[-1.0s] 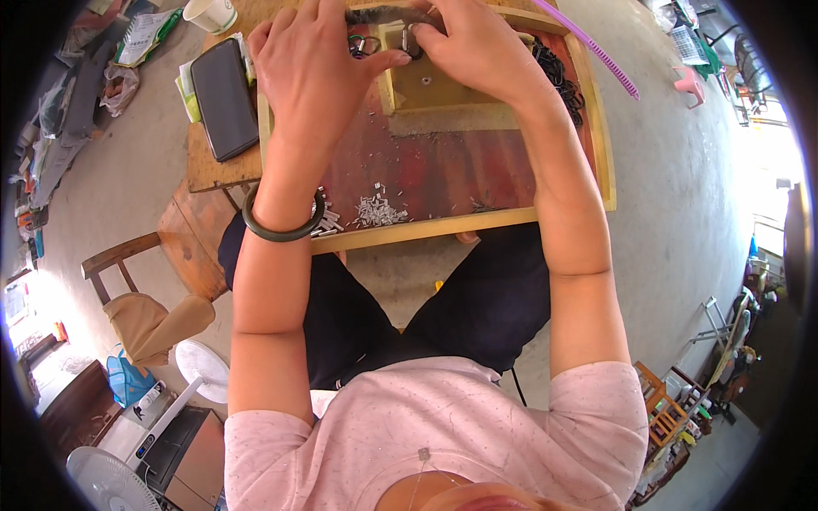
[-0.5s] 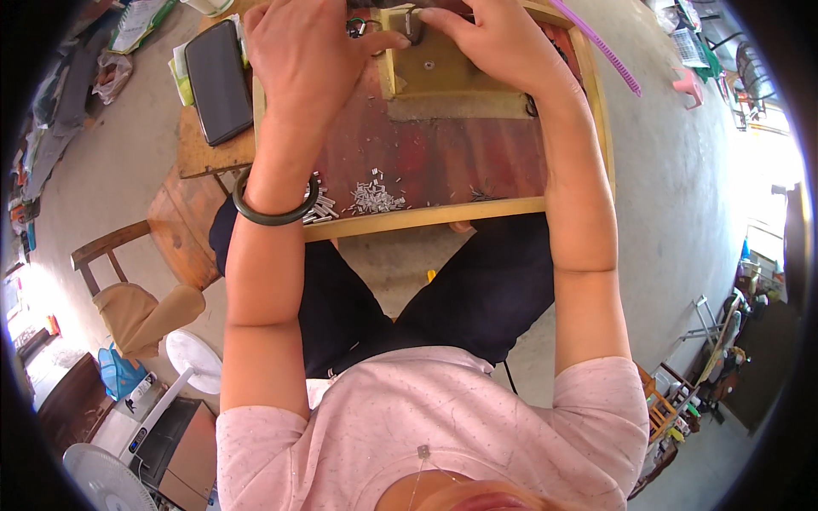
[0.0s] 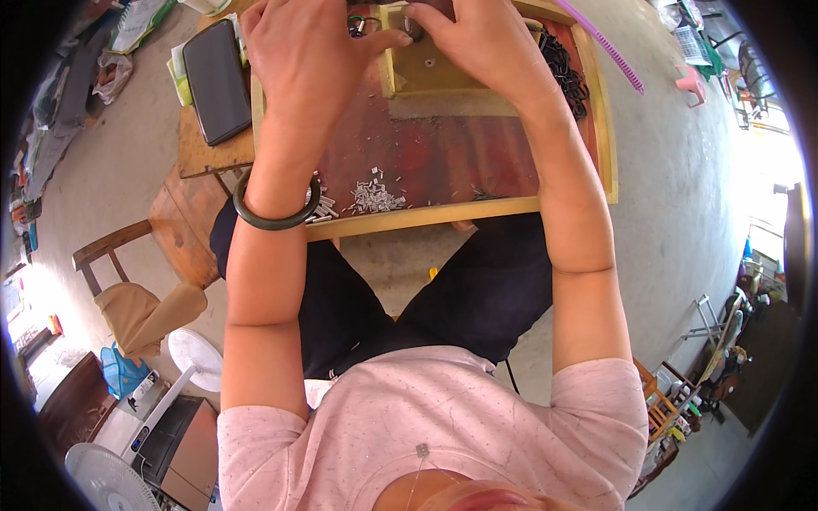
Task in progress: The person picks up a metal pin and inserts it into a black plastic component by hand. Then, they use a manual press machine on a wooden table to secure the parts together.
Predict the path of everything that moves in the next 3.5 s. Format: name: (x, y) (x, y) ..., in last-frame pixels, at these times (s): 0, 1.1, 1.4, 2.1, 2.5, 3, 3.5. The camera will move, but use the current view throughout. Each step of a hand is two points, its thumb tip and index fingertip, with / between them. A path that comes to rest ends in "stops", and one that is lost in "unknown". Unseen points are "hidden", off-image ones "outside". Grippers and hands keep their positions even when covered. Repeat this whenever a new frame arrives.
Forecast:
black carabiner clip with silver gate: (413, 27) (438, 28) (341, 23) hidden hidden hidden hidden
left hand: (383, 36)/outside (411, 46)/(409, 29) (324, 42)/(323, 29) (324, 11)/(308, 17) (369, 60)/(373, 45) (436, 102)/(437, 79) (420, 82)/(421, 65)
right hand: (415, 4)/outside (450, 25)/(435, 13) (414, 63)/(413, 49) (330, 168)/(324, 159) (441, 85)/(423, 66) (459, 90)/(450, 74) (491, 177)/(503, 166)

